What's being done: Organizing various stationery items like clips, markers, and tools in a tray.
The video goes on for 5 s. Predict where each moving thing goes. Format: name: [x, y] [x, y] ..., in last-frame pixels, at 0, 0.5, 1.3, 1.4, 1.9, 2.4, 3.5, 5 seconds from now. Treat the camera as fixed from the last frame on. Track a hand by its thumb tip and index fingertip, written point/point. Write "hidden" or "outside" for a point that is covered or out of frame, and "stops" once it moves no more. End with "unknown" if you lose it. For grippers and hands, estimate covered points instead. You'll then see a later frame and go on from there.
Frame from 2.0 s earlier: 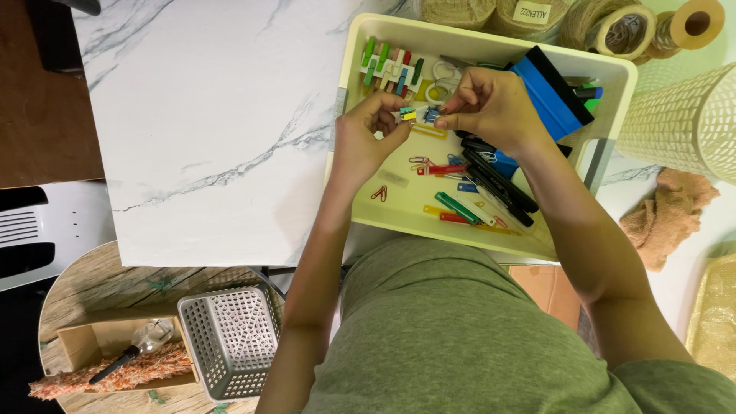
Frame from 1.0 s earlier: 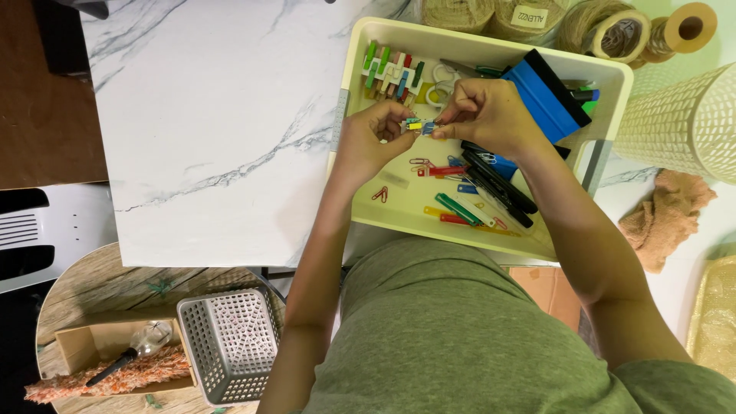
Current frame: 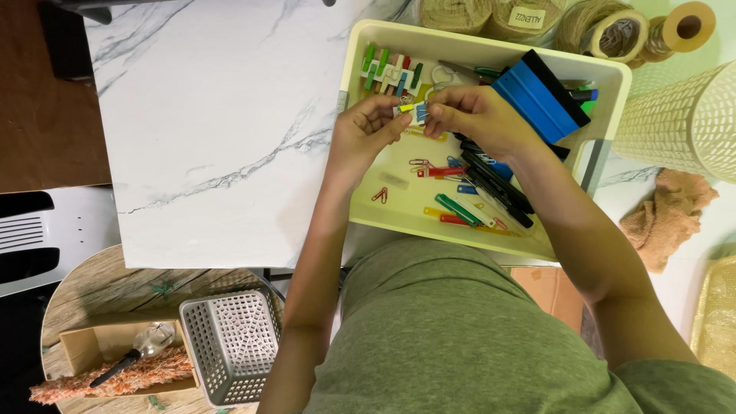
small white card of colored clips: [412, 113] [411, 112] [409, 113] [409, 114] [410, 114] [417, 100] [388, 116] [388, 116]
bunch of black markers: [497, 186] [497, 186] [497, 186] [497, 186] [497, 186] [497, 186] [497, 186] [562, 149]
left hand: [407, 120]/[404, 105] [408, 124]/[403, 105] [408, 122]/[400, 111] [408, 122]/[400, 112] [408, 123]/[401, 113] [389, 109]/[381, 90] [396, 129]/[397, 118] [427, 151]/[441, 122]
right hand: [435, 110]/[426, 119] [433, 110]/[431, 115] [431, 112]/[431, 117] [431, 113]/[431, 118] [430, 118]/[431, 119] [429, 103]/[428, 82] [396, 193]/[386, 192] [492, 137]/[470, 117]

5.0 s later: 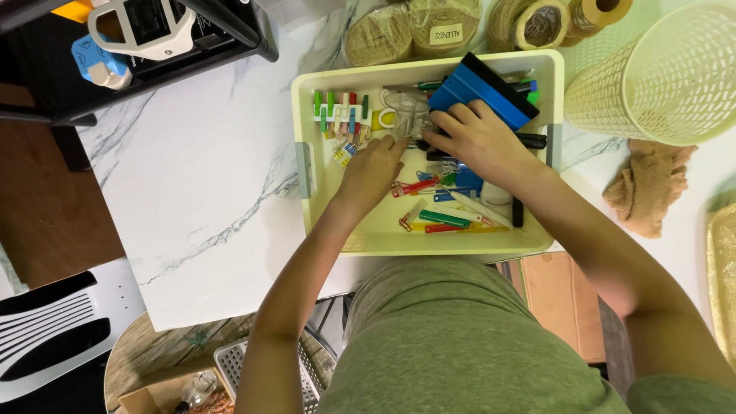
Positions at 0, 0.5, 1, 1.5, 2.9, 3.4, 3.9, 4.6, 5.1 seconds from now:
blue squeegee with black felt edge: [485, 92] [486, 82] [483, 87] [486, 87] [479, 72] stops
second blue squeegee with black felt edge: [468, 177] [468, 177] [468, 177] [468, 177] [512, 117] [500, 102] [510, 104] [501, 114] [501, 114]
yellow paper fastener strip: hidden hidden hidden [364, 147] [379, 156] stops
bunch of colored paper clips: [437, 177] [437, 177] [437, 177] [437, 177] [459, 164] [448, 174] [436, 184] [436, 184] [411, 173]
bunch of black markers: [523, 140] [525, 135] [526, 136] [526, 143] [500, 103] [497, 87] [498, 90] [460, 129] [473, 155]
left hand: [400, 167]/[406, 138] [406, 169]/[403, 158] [402, 151]/[399, 144] [396, 166]/[406, 159] [435, 194]/[437, 180] [451, 167]/[459, 161] [425, 176]/[433, 170] [421, 164]/[420, 161] [402, 173]/[407, 164]
right hand: [451, 145]/[426, 130] [451, 130]/[433, 116] [445, 142]/[423, 126] [444, 132]/[430, 120] [487, 164]/[472, 143] [492, 135]/[471, 123] [486, 143]/[468, 122] [484, 158]/[472, 148] [437, 185]/[432, 173]

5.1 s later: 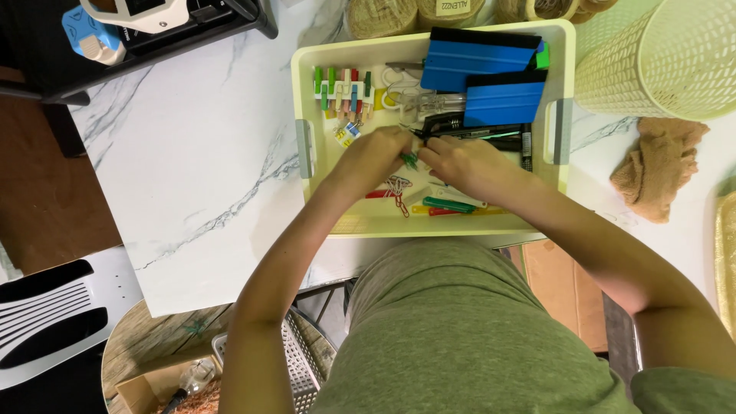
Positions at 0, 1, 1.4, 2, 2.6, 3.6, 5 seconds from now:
white pen-shaped craft tool: [475, 195] [475, 195] [475, 195] [475, 195] [475, 195] hidden [484, 139]
red paper fastener strip: [382, 194] [382, 194] [382, 194] [355, 189] [369, 167] [431, 141] [431, 141]
yellow paper fastener strip: [380, 144] [380, 144] [380, 144] [380, 144] [374, 172] [455, 138] [455, 138]
green paper fastener strip: [449, 205] [449, 205] [449, 205] [449, 205] [449, 205] [449, 205] [457, 189]
bunch of colored paper clips: [409, 160] [395, 191] [376, 187] [388, 212] stops
left hand: [401, 160]/[406, 151] [386, 187]/[389, 178] [368, 193]/[369, 181] [349, 189]/[355, 185] [364, 182]/[353, 176] [433, 191]/[437, 182] [435, 183]/[437, 182]
right hand: [436, 172]/[431, 160] [408, 164]/[402, 159] [404, 172]/[400, 168] [390, 189]/[386, 184] [385, 161]/[380, 160] [469, 197]/[471, 182] [483, 187]/[478, 182]

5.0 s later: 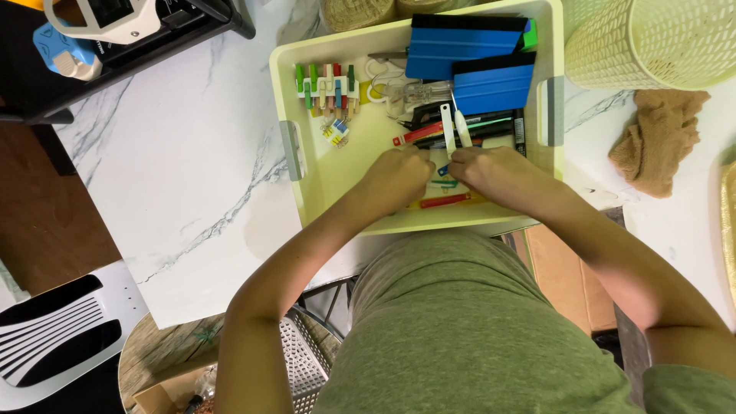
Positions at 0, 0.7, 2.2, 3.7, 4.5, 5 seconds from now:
white pen-shaped craft tool: [462, 129] [465, 132] [466, 136] hidden [459, 177] [731, 85]
green paper fastener strip: [444, 181] [438, 158] [451, 153] [435, 168] stops
white paper fastener strip: [447, 129] [445, 158] stops
left hand: [420, 177]/[422, 176] [402, 183]/[403, 182] [433, 180]/[430, 180] [377, 181]/[373, 179] [435, 186]/[442, 147] [586, 141]/[602, 97]
right hand: [468, 177]/[462, 173] [464, 192]/[456, 193] [488, 182]/[490, 180] [438, 143]/[429, 137] [447, 185]/[448, 169] outside

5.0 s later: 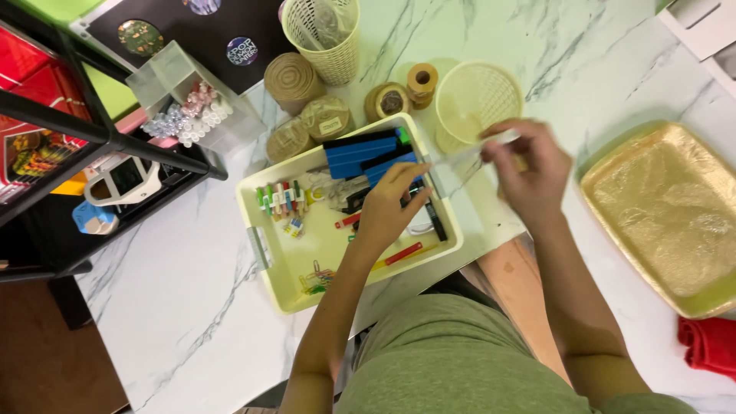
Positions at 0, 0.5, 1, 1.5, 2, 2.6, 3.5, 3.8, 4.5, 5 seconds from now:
blue squeegee with black felt edge: [360, 153] [360, 153] [371, 158] [375, 173] [361, 164] [328, 211] [262, 299] [232, 311] [152, 285] [145, 295]
second blue squeegee with black felt edge: [385, 167] [385, 167] [385, 167] [384, 198] [377, 204] [354, 235] [263, 308] [233, 323] [156, 297] [150, 305]
white pen-shaped craft tool: [477, 147] [471, 125] [465, 106] stops
left hand: [431, 192]/[427, 167] [427, 166]/[423, 149] [378, 169]/[370, 135] [377, 185]/[372, 164] [347, 165]/[343, 152] [302, 217]/[297, 204] [235, 303]/[230, 288] [200, 311]/[197, 298] [139, 303]/[119, 288] [136, 308]/[124, 294]
right hand: [488, 143]/[496, 129] [461, 119]/[462, 105] [439, 131]/[431, 122] [401, 193]/[390, 187] [396, 189]/[382, 183] [349, 231]/[343, 217] [217, 307]/[193, 288] [202, 327]/[168, 311] [179, 327]/[130, 320] [177, 325]/[129, 328]

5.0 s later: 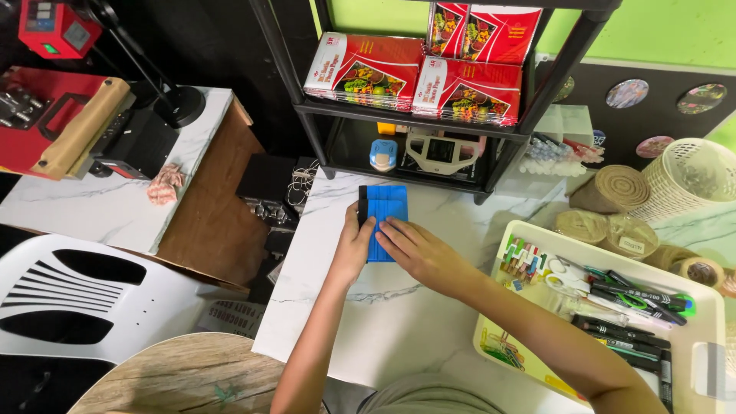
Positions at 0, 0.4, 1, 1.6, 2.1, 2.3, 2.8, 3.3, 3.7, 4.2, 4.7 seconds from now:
blue squeegee with black felt edge: [383, 216] [368, 181] [356, 133] [358, 139] [368, 126] stops
second blue squeegee with black felt edge: [383, 228] [368, 189] [356, 138] [358, 144] [368, 128] stops
bunch of black markers: [622, 339] [622, 339] [622, 339] [622, 339] [622, 339] [622, 339] [598, 331] [590, 341] [602, 355] [600, 348] [600, 348]
small white rounded case: [623, 382] [623, 382] [623, 382] [623, 382] [623, 382] [623, 382] [623, 382] hidden hidden hidden [638, 314]
left hand: [372, 218]/[367, 200] [358, 182]/[347, 164] [345, 133]/[339, 115] [344, 150]/[343, 128] [401, 201]/[406, 192] [475, 248]/[485, 237] [557, 314]/[569, 306] [558, 329]/[578, 319] [564, 342]/[571, 332] [548, 309]/[556, 299] [572, 315]/[589, 297]
right hand: [397, 263]/[382, 234] [380, 219]/[367, 203] [358, 165]/[357, 152] [372, 161]/[366, 153] [414, 219]/[408, 201] [483, 268]/[482, 247] [605, 368]/[611, 351] [593, 381]/[596, 369] [629, 362]/[619, 347] [611, 380]/[593, 358] [624, 336]/[619, 306]

